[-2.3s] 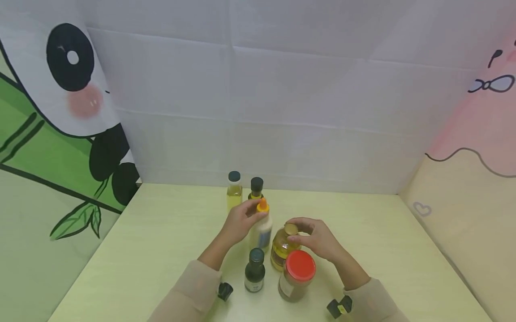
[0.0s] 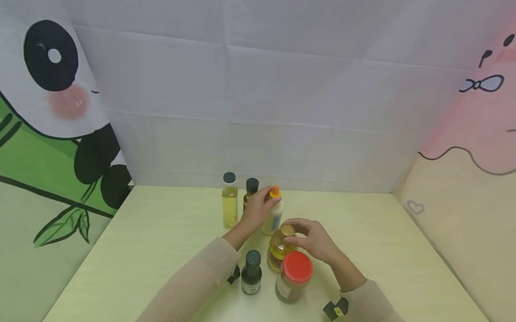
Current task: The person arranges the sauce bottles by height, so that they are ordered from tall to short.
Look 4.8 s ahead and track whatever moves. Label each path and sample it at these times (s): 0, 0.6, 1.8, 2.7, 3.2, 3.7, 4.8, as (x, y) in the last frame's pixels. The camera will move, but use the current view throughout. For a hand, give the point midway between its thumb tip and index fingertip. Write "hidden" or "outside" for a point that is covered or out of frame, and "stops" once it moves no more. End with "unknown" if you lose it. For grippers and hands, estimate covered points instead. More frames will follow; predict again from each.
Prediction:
left hand: (271, 193) (272, 193) (268, 192) (264, 193) (261, 196) (256, 202) (251, 229)

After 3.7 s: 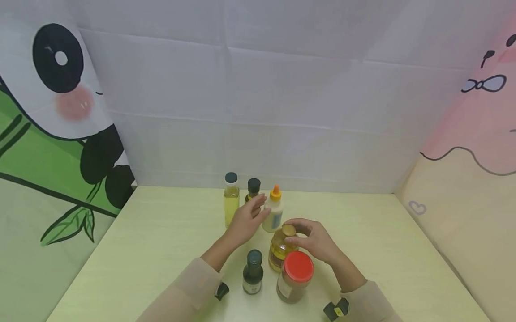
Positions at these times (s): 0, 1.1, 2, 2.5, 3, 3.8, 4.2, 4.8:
wide yellow bottle with gold cap: (281, 248) (281, 248) (281, 248) (281, 248) (281, 248) (283, 246) (286, 241) (291, 235)
left hand: (261, 201) (256, 228) (253, 248) (251, 254) stops
right hand: (277, 232) (277, 232) (277, 232) (277, 231) (277, 232) (277, 230) (281, 225) (285, 217)

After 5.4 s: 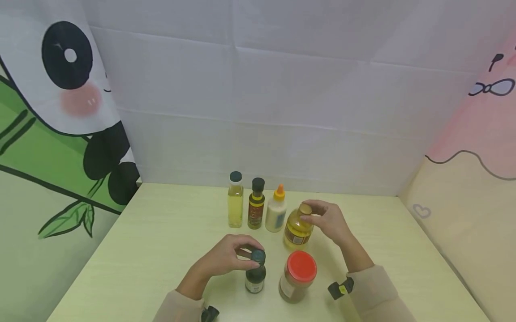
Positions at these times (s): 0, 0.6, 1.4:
wide yellow bottle with gold cap: (298, 228) (300, 222) (300, 217)
right hand: (293, 210) (295, 203) (295, 198)

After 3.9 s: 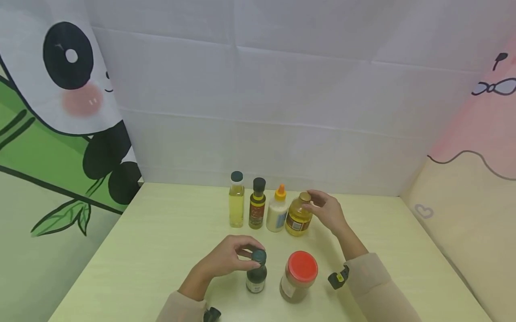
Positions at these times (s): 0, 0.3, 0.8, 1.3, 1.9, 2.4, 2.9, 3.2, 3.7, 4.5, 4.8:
right hand: (298, 198) (299, 199) (302, 203) (303, 208) (302, 215) (300, 224) (298, 233) (296, 238) (293, 246) (293, 259) (294, 264)

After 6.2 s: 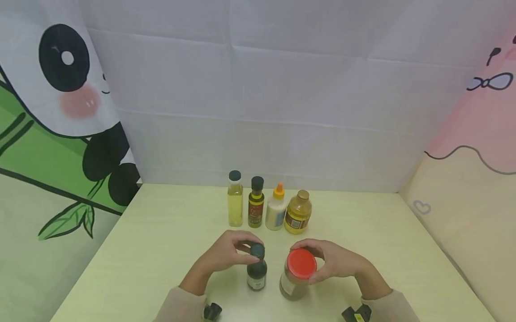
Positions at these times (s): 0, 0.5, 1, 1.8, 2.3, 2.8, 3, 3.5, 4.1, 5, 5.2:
small dark sauce bottle with white label: (257, 268) (257, 263) (261, 253) (270, 242) (276, 237) (285, 235) (287, 235) (294, 234) (304, 232) (312, 227) (313, 227)
left hand: (254, 251) (255, 244) (259, 234) (267, 223) (276, 220) (285, 217) (287, 218) (294, 218) (305, 218) (314, 213) (315, 212)

